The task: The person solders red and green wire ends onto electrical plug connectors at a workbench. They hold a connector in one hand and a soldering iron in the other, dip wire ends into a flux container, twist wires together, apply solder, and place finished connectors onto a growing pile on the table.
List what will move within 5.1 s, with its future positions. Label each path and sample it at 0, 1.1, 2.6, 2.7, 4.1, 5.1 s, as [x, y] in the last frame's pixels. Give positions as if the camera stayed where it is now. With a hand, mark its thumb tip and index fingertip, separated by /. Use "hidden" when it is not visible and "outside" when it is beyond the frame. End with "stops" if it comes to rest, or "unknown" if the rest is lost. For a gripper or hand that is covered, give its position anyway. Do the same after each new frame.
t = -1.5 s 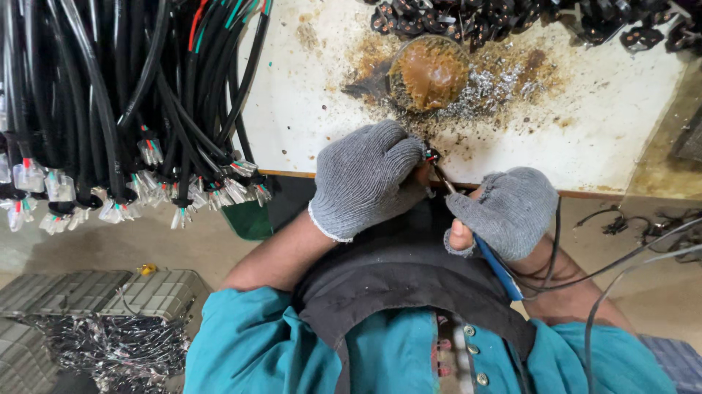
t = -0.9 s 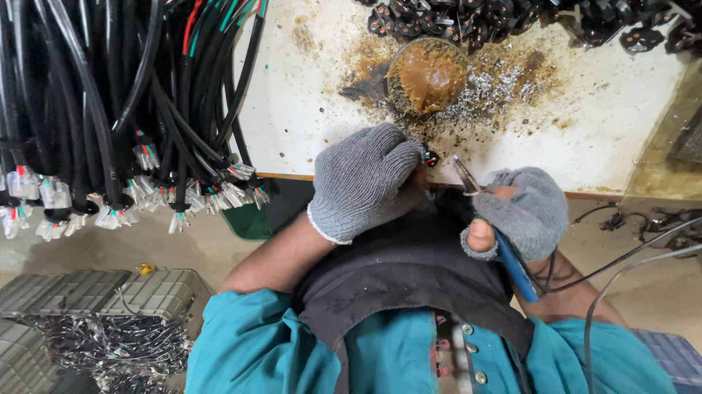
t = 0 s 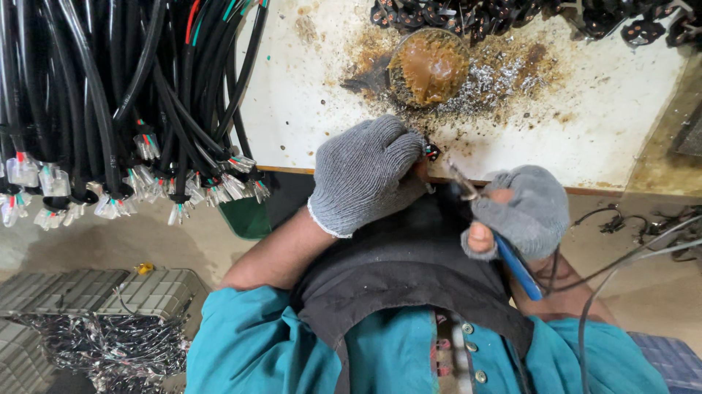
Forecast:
blue-handled soldering iron: [497, 232] [545, 180] [561, 153] [562, 155] [527, 172] [555, 183]
small black plug connector: [431, 152] [432, 150] [467, 147] [473, 157] [445, 168] [467, 174]
right hand: [467, 210]/[475, 198] [497, 144]/[515, 149] [475, 150]/[553, 135] [478, 155]/[554, 136] [470, 170]/[467, 166] [473, 178]/[490, 171]

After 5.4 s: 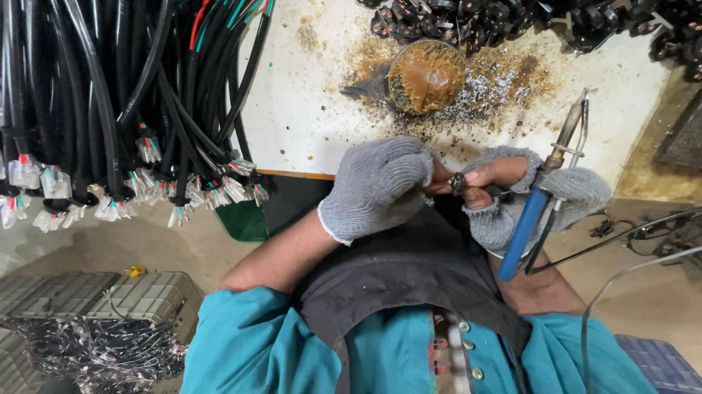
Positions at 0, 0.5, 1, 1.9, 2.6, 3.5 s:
blue-handled soldering iron: [543, 186] [525, 199] [517, 208] [515, 193] [525, 197] [541, 182]
small black plug connector: [456, 183] [445, 191] [438, 191] [443, 188] [449, 188] [420, 161]
left hand: [426, 195]/[434, 177] [433, 201]/[433, 170] [429, 205]/[428, 176] [424, 218]/[428, 181] [428, 195]/[442, 170] [401, 178]/[402, 173]
right hand: [465, 184]/[480, 177] [453, 196]/[465, 185] [447, 197]/[459, 186] [469, 190]/[463, 174] [487, 197]/[464, 178] [470, 153]/[475, 150]

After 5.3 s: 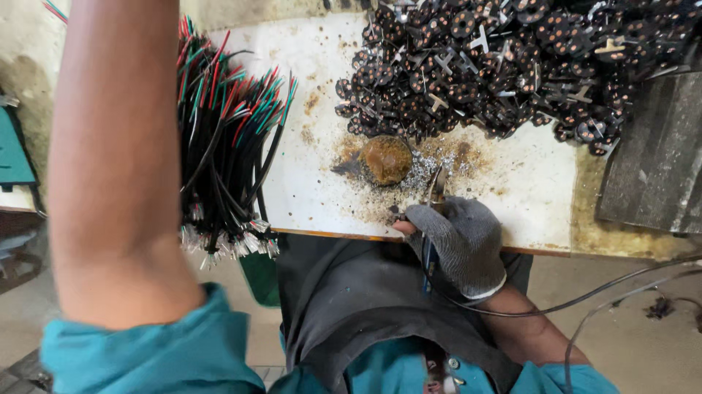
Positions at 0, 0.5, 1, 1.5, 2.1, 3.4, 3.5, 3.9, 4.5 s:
blue-handled soldering iron: [430, 230] [463, 237] [460, 231] [514, 271] [510, 270] [490, 262] [492, 261] [493, 259] [487, 255]
black cable with red and green wires: hidden hidden hidden [383, 264] [406, 263] [387, 262] [387, 262] [388, 261] [387, 256]
right hand: [398, 226]/[412, 215] [422, 224]/[433, 221] [419, 225]/[434, 215] [436, 274]/[457, 255] [437, 275]/[451, 258] [427, 274]/[439, 258] [428, 275]/[439, 260] [430, 270]/[441, 258] [422, 259]/[434, 250]

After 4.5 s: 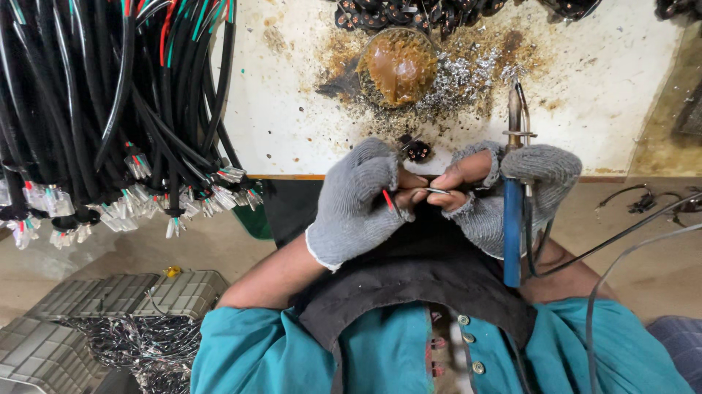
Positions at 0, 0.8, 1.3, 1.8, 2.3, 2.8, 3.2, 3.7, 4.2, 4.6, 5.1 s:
blue-handled soldering iron: [513, 184] [515, 202] [494, 233] [481, 234] [474, 230] [471, 227] [481, 230] [476, 234] [471, 231] [472, 231] [510, 197]
black cable with red and green wires: [393, 194] [385, 180] [386, 180] [388, 180] stops
left hand: [418, 197]/[411, 187] [396, 185]/[390, 169] [398, 195]/[383, 172] [399, 196]/[385, 174] [401, 195]/[387, 173] stops
right hand: [434, 192]/[448, 181] [471, 214]/[487, 177] [457, 231]/[460, 201] [455, 221]/[446, 205] [451, 224]/[443, 204] [449, 224]/[442, 209] [456, 221]/[452, 207] [458, 225]/[447, 207] [452, 229]/[442, 208] [456, 222]/[443, 214] [475, 204]/[484, 186]

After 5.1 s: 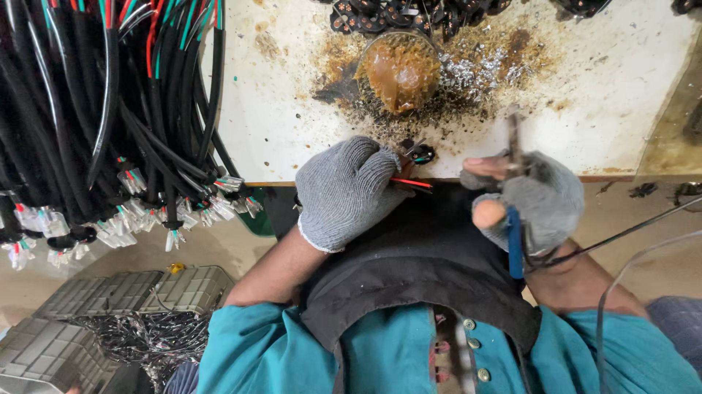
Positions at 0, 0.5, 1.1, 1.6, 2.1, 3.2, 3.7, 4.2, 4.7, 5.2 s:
blue-handled soldering iron: [514, 197] [517, 169] [497, 169] [503, 186] [507, 185] [507, 184] [510, 182] [520, 182] [517, 177] [513, 175]
small black plug connector: [422, 153] [422, 153] [422, 154] [424, 158] [406, 141] [406, 130] [413, 141] [415, 144] [418, 139] [417, 133]
left hand: [406, 193]/[392, 169] [402, 190]/[389, 166] [402, 187]/[391, 162] [408, 191]/[397, 169] [410, 194]/[402, 187] [410, 187]/[400, 180] [415, 194]/[402, 188] [408, 204]/[400, 194] [408, 185]/[400, 183] [404, 196]/[410, 182]
right hand: [479, 205]/[488, 186] [457, 174]/[468, 166] [443, 175]/[451, 163] [430, 188]/[444, 181] [437, 191]/[446, 181] [429, 192]/[438, 179] [431, 187]/[439, 176] [446, 183]/[447, 176] [429, 192]/[440, 176] [434, 187]/[445, 175]

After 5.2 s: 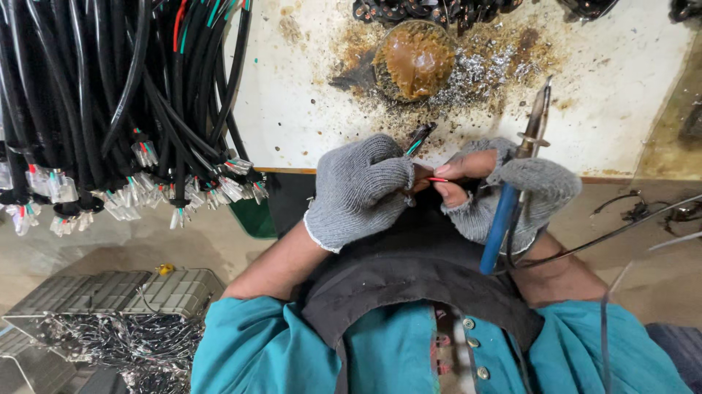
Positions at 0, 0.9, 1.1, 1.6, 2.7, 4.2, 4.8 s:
blue-handled soldering iron: [514, 178] [512, 184] [512, 184] [560, 165] [545, 166] [532, 180] [532, 184]
small black plug connector: [423, 131] [422, 137] [423, 137] [348, 36] [345, 19] [441, 159] [446, 154]
black cable with red and green wires: [410, 172] [404, 175] [403, 176] [335, 93] [331, 84] [389, 182] [391, 179]
left hand: [407, 194]/[414, 179] [419, 193]/[415, 180] [420, 192]/[412, 185] [372, 98]/[350, 105] [366, 84]/[348, 86] [412, 205]/[401, 201] [421, 203]/[416, 171]
right hand: [437, 187]/[448, 176] [434, 185]/[472, 179] [435, 187]/[451, 182] [478, 152]/[493, 149] [467, 151]/[477, 151] [437, 179]/[458, 153] [439, 174]/[461, 156]

